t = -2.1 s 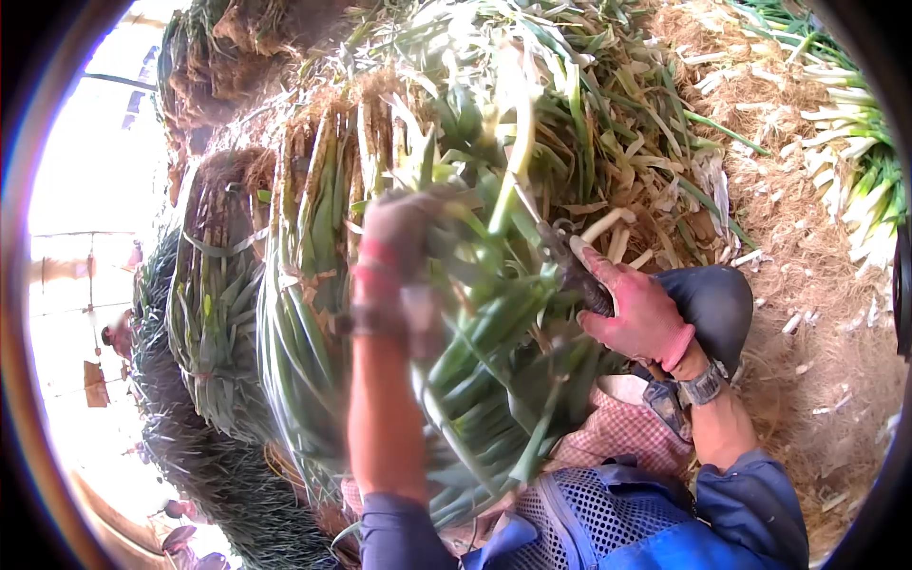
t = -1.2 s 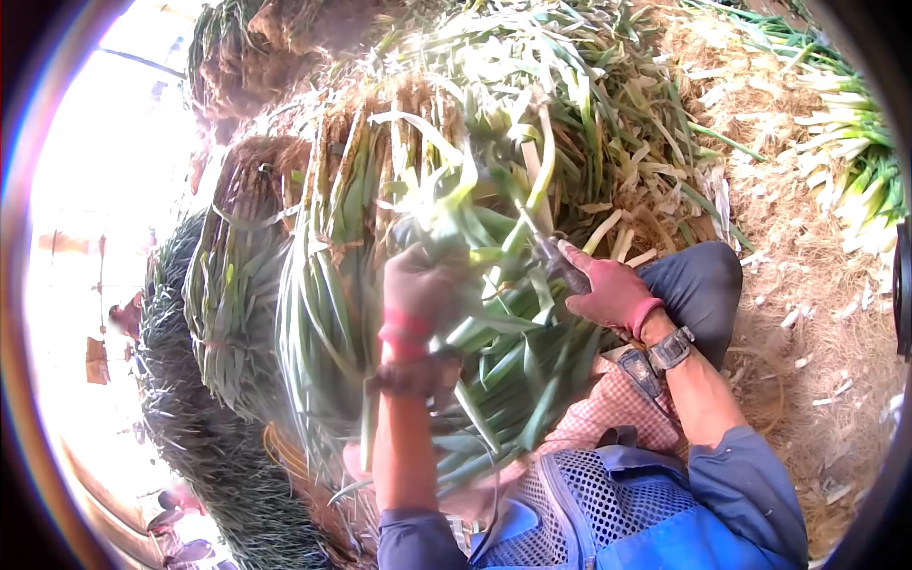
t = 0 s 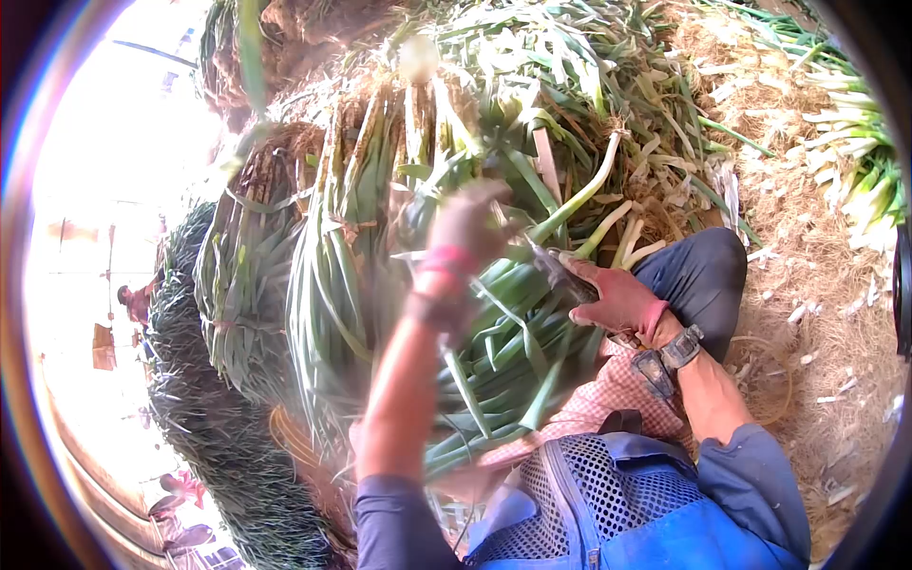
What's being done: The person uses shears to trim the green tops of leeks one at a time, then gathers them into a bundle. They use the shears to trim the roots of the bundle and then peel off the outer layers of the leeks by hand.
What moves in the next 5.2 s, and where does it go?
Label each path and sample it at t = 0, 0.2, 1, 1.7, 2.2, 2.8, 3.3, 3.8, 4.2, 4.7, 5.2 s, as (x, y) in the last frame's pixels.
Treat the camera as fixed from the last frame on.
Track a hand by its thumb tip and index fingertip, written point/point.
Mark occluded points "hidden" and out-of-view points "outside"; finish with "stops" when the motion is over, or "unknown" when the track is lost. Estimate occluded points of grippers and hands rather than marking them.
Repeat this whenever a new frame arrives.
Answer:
dark hand tool with a metal tip: (560, 275) (567, 276) (569, 271) (572, 263) (567, 264) (558, 258) (490, 253) (465, 190) (459, 148) (529, 255) (566, 227)
leek with a thin curved stem: (539, 234) (540, 232) (549, 228) (552, 227) (552, 226) (567, 231) (609, 261) hidden hidden hidden hidden
leek with a white stem: hidden hidden hidden hidden hidden (481, 199) (464, 204) (455, 193) (451, 206) (481, 230) (546, 252)
long green leek leaf: (252, 57) (344, 122) stops
left hand: (501, 218)/(492, 192) (511, 258)/(500, 254) (538, 229)/(521, 242) (520, 225)/(523, 222) (261, 228)/(282, 218) (551, 274)/(535, 266) (456, 244)/(450, 240) (459, 235)/(436, 234) (464, 241)/(441, 240) (502, 261)/(473, 258) (552, 287)/(524, 278)
right hand: (576, 307)/(567, 249) (584, 314)/(577, 260) (581, 304)/(577, 251) (583, 300)/(582, 247) (583, 304)/(579, 248) (573, 305)/(570, 242) (514, 289)/(503, 231) (476, 212)/(476, 171) (456, 167)/(465, 135) (547, 312)/(543, 245) (578, 262)/(579, 203)

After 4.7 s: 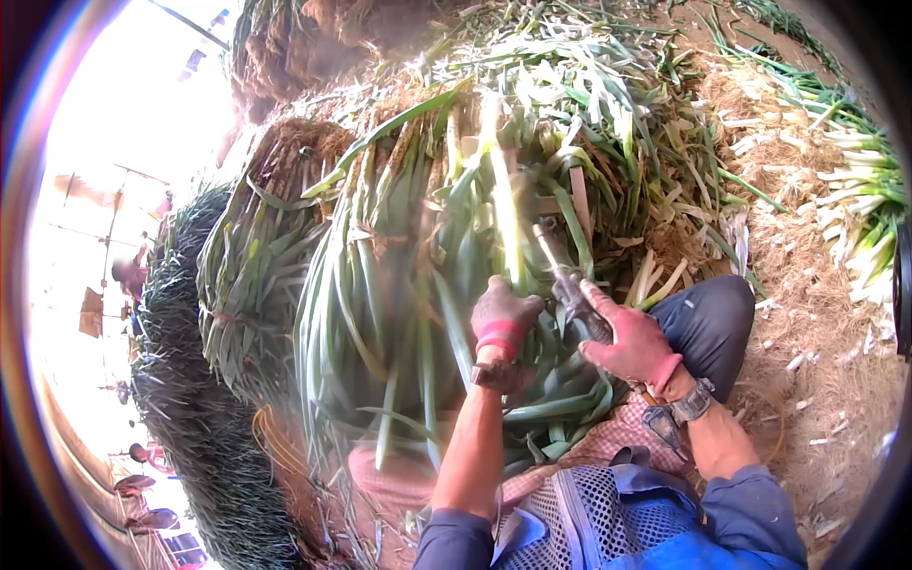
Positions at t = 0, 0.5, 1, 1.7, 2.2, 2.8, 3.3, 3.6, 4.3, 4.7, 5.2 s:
dark hand tool with a metal tip: (571, 292) (606, 269) (585, 259) (529, 230) (509, 154) (556, 306) (539, 246) (543, 236) (573, 272) (568, 259) (573, 259)
leek with a white stem: (514, 261) (574, 289) (638, 267) (593, 295) (593, 295) (593, 295) (593, 295) (593, 295) (593, 295) hidden hidden
leek with a thick white stem: hidden hidden (504, 231) (495, 208) (492, 199) (505, 235) (513, 258) (509, 250) (509, 212) (546, 234) (629, 249)
left hand: (536, 294)/(505, 288) (581, 324)/(554, 313) (604, 329)/(589, 325) (507, 245)/(495, 244) (515, 234)/(492, 234) (528, 273)/(505, 284) (531, 295)/(510, 298) (531, 287)/(525, 281) (524, 240)/(516, 242) (560, 277)/(548, 275) (624, 314)/(613, 311)
right hand: (585, 349)/(584, 284) (615, 304)/(619, 246) (599, 301)/(598, 243) (542, 258)/(542, 214) (516, 175)/(521, 141) (576, 346)/(569, 295) (553, 271)/(548, 221) (554, 265)/(551, 218) (595, 319)/(585, 253) (578, 289)/(576, 233) (594, 289)/(585, 235)

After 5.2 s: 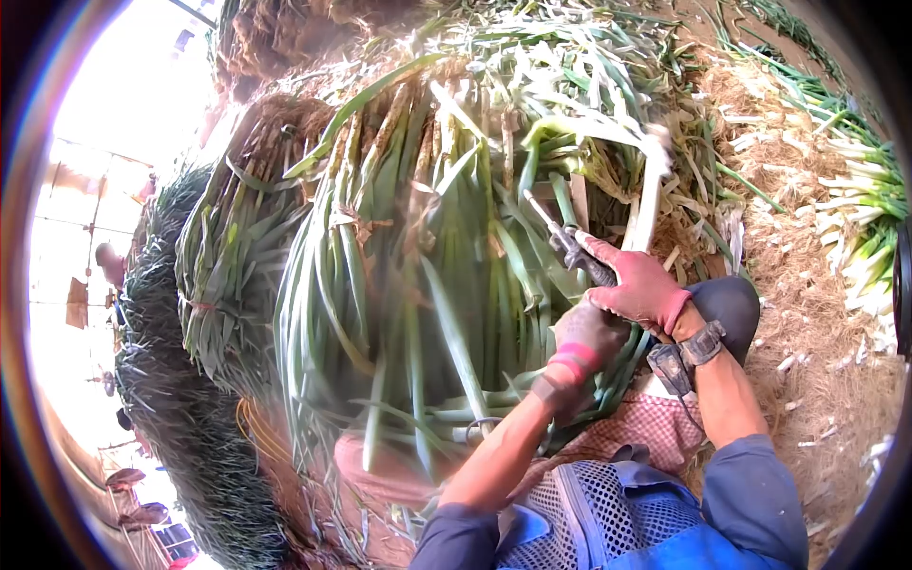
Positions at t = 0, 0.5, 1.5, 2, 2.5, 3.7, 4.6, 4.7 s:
dark hand tool with a metal tip: (574, 252) (576, 246) (543, 264) (517, 158) (540, 248) (528, 193) (611, 284) (598, 293)
leek with a thick white stem: (636, 245) (611, 218) (611, 218) (611, 218) (611, 218) hidden hidden hidden
leek with a long white stem: (509, 199) (511, 194) (510, 183) (498, 191) (497, 200) (502, 201) (577, 251) (599, 254)
left hand: (624, 311)/(611, 306) (542, 214)/(509, 223) (490, 210)/(491, 203) (513, 237)/(489, 225) (513, 233)/(494, 241) (514, 241)/(501, 247) (561, 292)/(546, 297) (575, 297)/(560, 299)
right hand: (596, 286)/(588, 227) (591, 286)/(587, 229) (568, 293)/(553, 248) (529, 186)/(529, 148) (558, 285)/(551, 234) (540, 222)/(541, 180) (621, 324)/(620, 259) (619, 336)/(611, 274)

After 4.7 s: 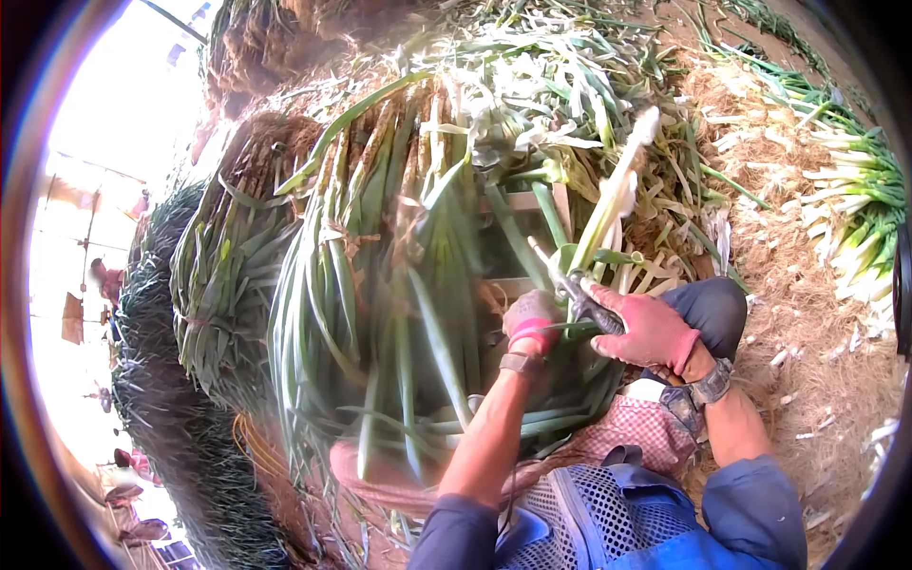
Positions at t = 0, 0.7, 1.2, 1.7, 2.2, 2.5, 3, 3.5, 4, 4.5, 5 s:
dark hand tool with a metal tip: (580, 298) (569, 257) (483, 251) (460, 171) (471, 186) (530, 268) (524, 207) (512, 256) (485, 276) (437, 286) (420, 187)
leek with a long white stem: (580, 259) (557, 228) stops
leek with a bent side leaf: hidden (459, 180) (434, 184) (435, 175) (439, 178) (479, 205) (479, 209) (495, 215) (511, 227) stops
slender leek: hidden hidden hidden hidden hidden hidden hidden hidden (410, 204) (401, 229) (400, 225)
left hand: (560, 304)/(546, 307) (509, 226)/(489, 229) (445, 227)/(432, 220) (456, 213)/(430, 209) (459, 225)/(432, 220) (488, 251)/(463, 246) (494, 253)/(472, 236) (496, 253)/(485, 260) (406, 246)/(398, 245) (406, 254)/(399, 256) (422, 262)/(399, 259)
right hand: (602, 339)/(592, 279) (581, 297)/(578, 244) (501, 279)/(495, 232) (470, 195)/(470, 157) (477, 207)/(480, 168) (546, 312)/(541, 256) (537, 240)/(538, 196) (530, 290)/(522, 239) (505, 318)/(496, 257) (456, 319)/(454, 266) (428, 207)/(431, 171)

